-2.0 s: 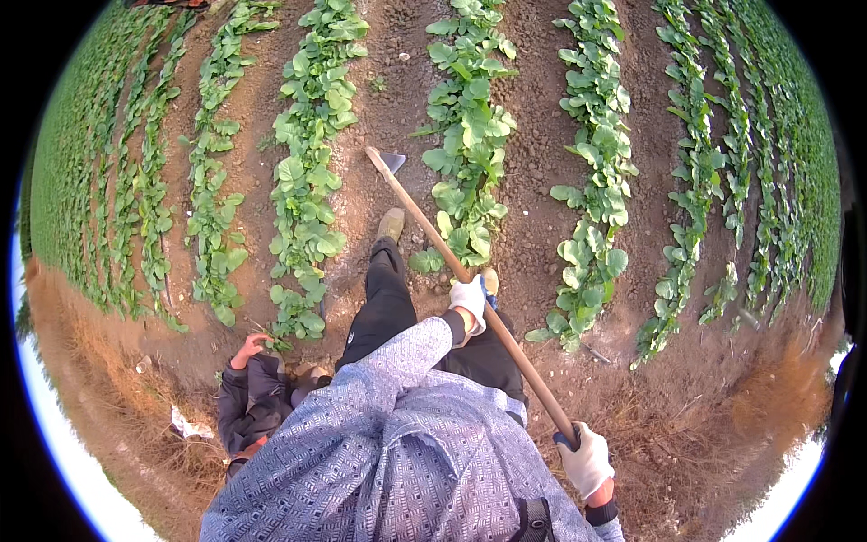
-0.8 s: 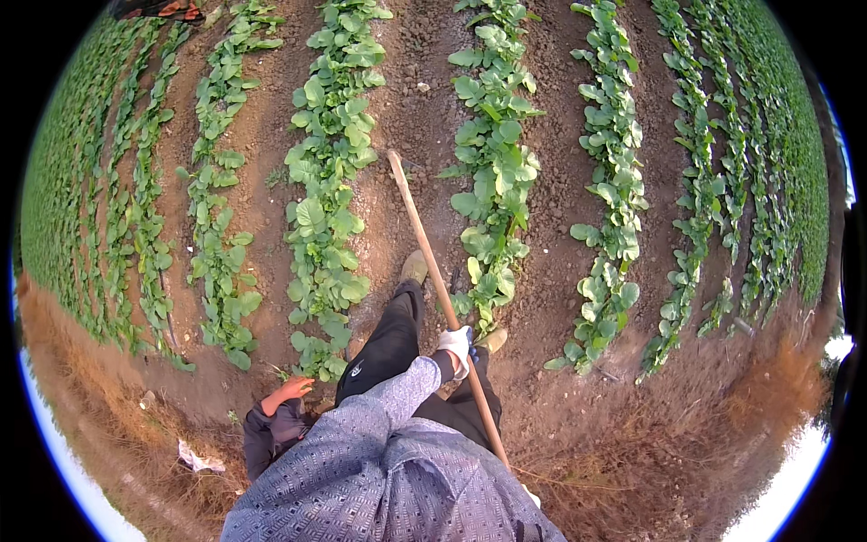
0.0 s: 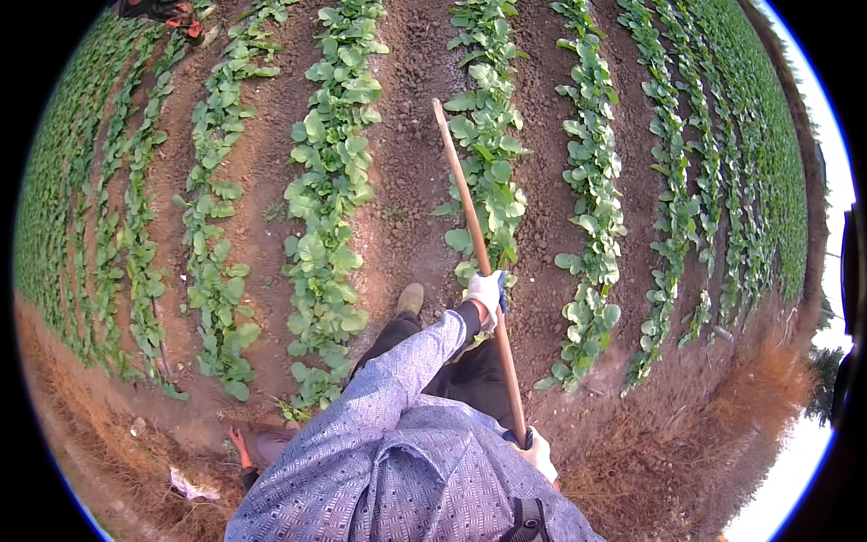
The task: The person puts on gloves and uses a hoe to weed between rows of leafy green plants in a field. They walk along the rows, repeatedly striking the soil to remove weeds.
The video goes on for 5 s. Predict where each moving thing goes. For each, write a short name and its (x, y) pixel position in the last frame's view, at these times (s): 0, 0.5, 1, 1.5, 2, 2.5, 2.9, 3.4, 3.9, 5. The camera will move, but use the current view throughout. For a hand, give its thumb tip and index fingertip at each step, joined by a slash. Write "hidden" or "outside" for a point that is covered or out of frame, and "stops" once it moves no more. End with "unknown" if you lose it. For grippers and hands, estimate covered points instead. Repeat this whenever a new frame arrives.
wooden-handled hoe: (477, 237) (456, 140) (431, 160) (432, 134) (428, 43) (438, 32) (455, 6) (462, 8) outside outside
left hand: (499, 267)/(496, 281) (475, 168)/(473, 177) (467, 213)/(466, 222) (459, 169)/(458, 173) (439, 70)/(438, 73) (455, 57)/(452, 61) (454, 29)/(450, 34) (487, 38)/(481, 43) (458, 3)/(457, 5) outside
right hand: (506, 439)/(515, 433) (488, 339)/(501, 333) (493, 365)/(507, 366) (507, 358)/(517, 358) (463, 176)/(481, 183) (480, 169)/(493, 176) (453, 59)/(457, 67) (505, 61)/(507, 69) (498, 36)/(503, 46) outside

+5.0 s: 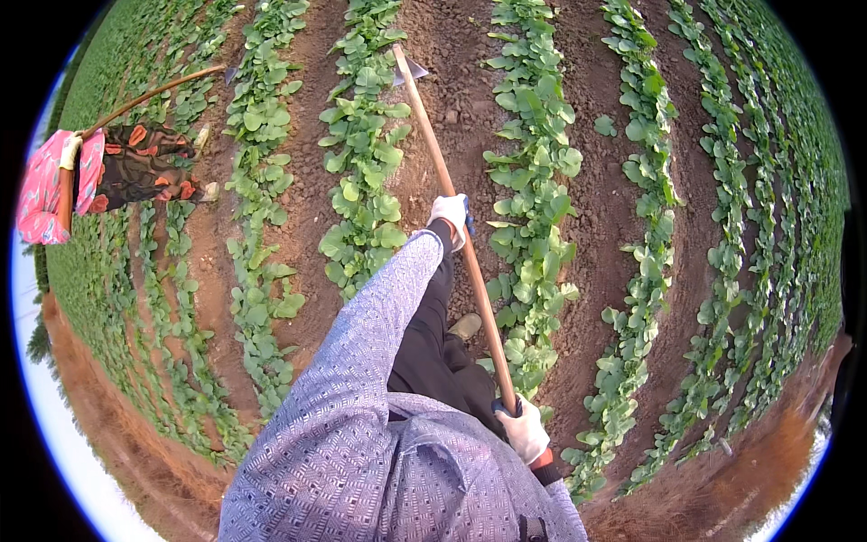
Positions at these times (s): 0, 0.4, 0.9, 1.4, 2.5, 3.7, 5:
wooden-handled hoe: (443, 173) (442, 195) (481, 163) (473, 60) (483, 129) (462, 13) outside
left hand: (463, 197)/(462, 207) (468, 231)/(465, 241) (499, 199)/(497, 209) (491, 89)/(487, 96) (511, 176)/(510, 183) (480, 45)/(476, 50) outside/(487, 1)
right hand: (496, 410)/(504, 403) (509, 438)/(515, 428) (501, 423)/(511, 415) (498, 233)/(511, 238) (535, 419)/(555, 410) (509, 138)/(520, 144) outside/(549, 1)

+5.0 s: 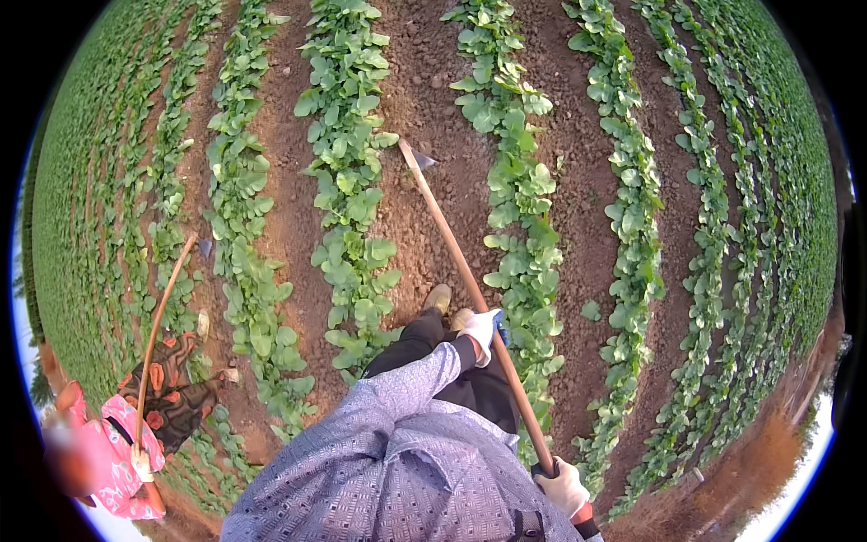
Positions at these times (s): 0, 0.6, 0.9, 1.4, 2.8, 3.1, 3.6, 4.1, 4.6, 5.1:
wooden-handled hoe: (465, 271) (435, 135) (458, 108) (446, 124) (437, 136) (439, 148) (436, 146) (432, 153) (428, 64) (440, 60)
left hand: (493, 303)/(492, 314) (453, 158)/(452, 167) (469, 135)/(468, 140) (464, 154)/(464, 161) (454, 150)/(455, 156) (465, 175)/(465, 179) (468, 181)/(468, 184) (475, 179)/(473, 185) (448, 80)/(446, 85) (462, 76)/(456, 81)
right hand: (535, 474)/(543, 468) (498, 333)/(513, 331) (496, 290)/(510, 291) (512, 320)/(527, 319) (495, 227)/(498, 235) (476, 158)/(481, 168) (481, 158)/(482, 166) (521, 311)/(517, 322) (480, 229)/(490, 235) (486, 215)/(498, 218)

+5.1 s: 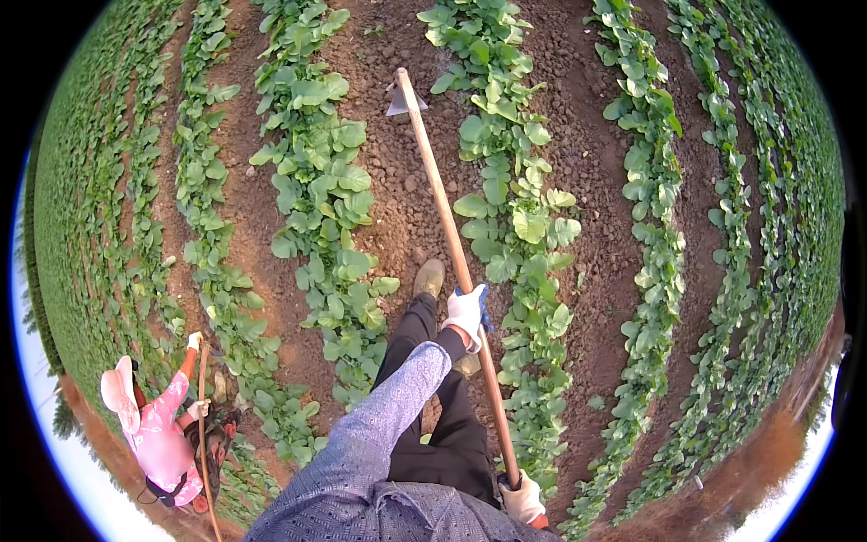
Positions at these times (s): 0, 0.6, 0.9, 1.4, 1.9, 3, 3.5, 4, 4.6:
wooden-handled hoe: (452, 240) (387, 146) (443, 189) (424, 116) (370, 43) (413, 92) (442, 88) (435, 85) (389, 77)
left hand: (482, 278)/(475, 290) (424, 172)/(421, 184) (499, 246)/(495, 263) (468, 165)/(469, 175) (393, 71)/(390, 76) (460, 141)/(464, 145) (477, 133)/(482, 137) (465, 124)/(468, 129) (405, 79)/(409, 84)
right hand: (498, 480)/(508, 476) (429, 338)/(442, 338) (535, 445)/(556, 435) (543, 409)/(563, 402) (451, 238)/(468, 241) (388, 71)/(395, 79) (320, 97)/(324, 93) (319, 99)/(325, 97) (500, 118)/(505, 124)

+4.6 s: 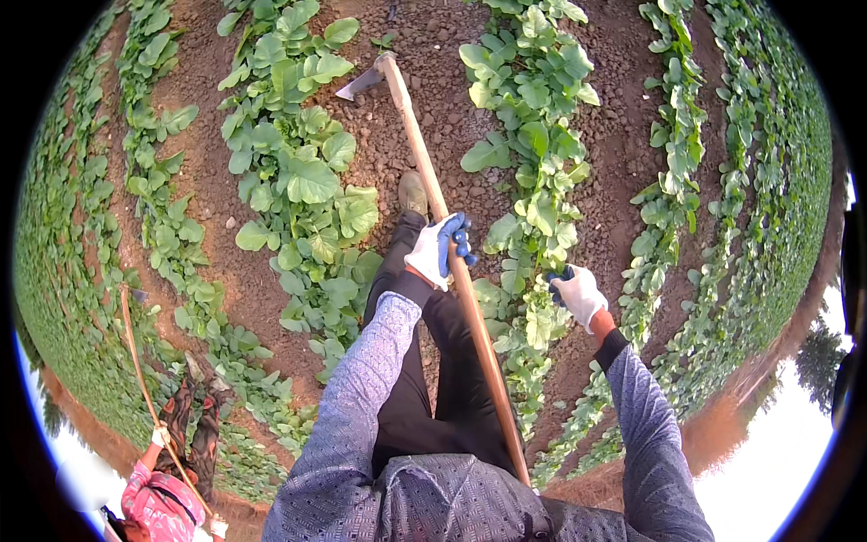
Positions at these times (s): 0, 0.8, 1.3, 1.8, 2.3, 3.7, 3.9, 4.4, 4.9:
wooden-handled hoe: (438, 203) (456, 206) (447, 199) (446, 187) (453, 186) (453, 163) (456, 184) (438, 36) (498, 27)
left hand: (460, 215)/(464, 226) (482, 241)/(488, 248) (479, 241)/(484, 248) (484, 241)/(486, 247) (490, 237)/(492, 242) (503, 229)/(510, 232) (492, 232)/(487, 240) (478, 78)/(473, 91) (552, 114)/(540, 129)
right hand: (552, 278)/(553, 279) (494, 194)/(493, 202) (482, 151)/(496, 151) (484, 141)/(491, 141) (547, 109)/(554, 108) (482, 113)/(485, 108) (526, 280)/(530, 274) (544, 364)/(554, 356) (601, 396)/(599, 392)

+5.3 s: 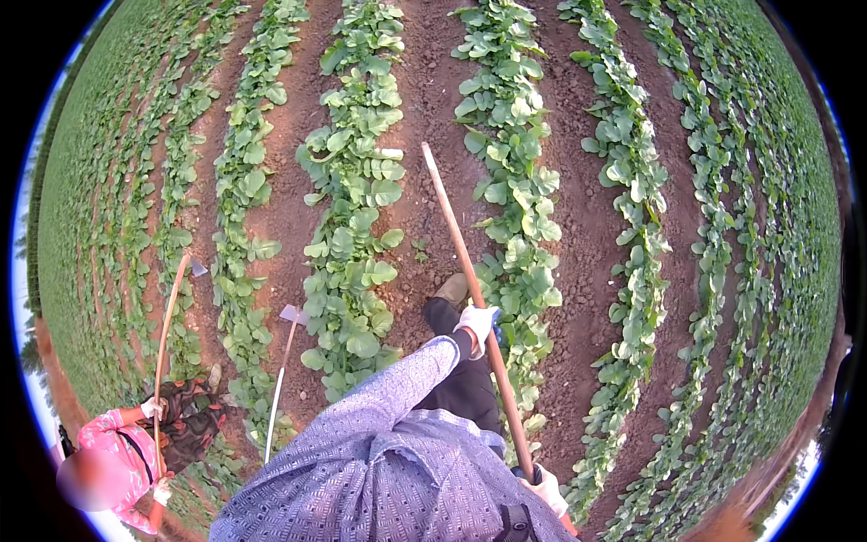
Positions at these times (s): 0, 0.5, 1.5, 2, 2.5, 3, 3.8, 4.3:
wooden-handled hoe: (467, 268) (461, 175) (446, 55) (446, 56) (473, 106) (467, 141) (438, 144) (431, 67)
left hand: (497, 306)/(492, 315) (480, 206)/(479, 215) (460, 84)/(459, 88) (463, 86)/(462, 91) (493, 135)/(490, 141) (496, 187)/(492, 193) (473, 193)/(466, 200) (461, 100)/(458, 106)
right hand: (514, 477)/(520, 474) (523, 403)/(537, 399) (478, 166)/(493, 173) (489, 179)/(504, 184) (514, 294)/(524, 296) (510, 374)/(520, 370) (515, 350)/(517, 353) (507, 204)/(510, 211)

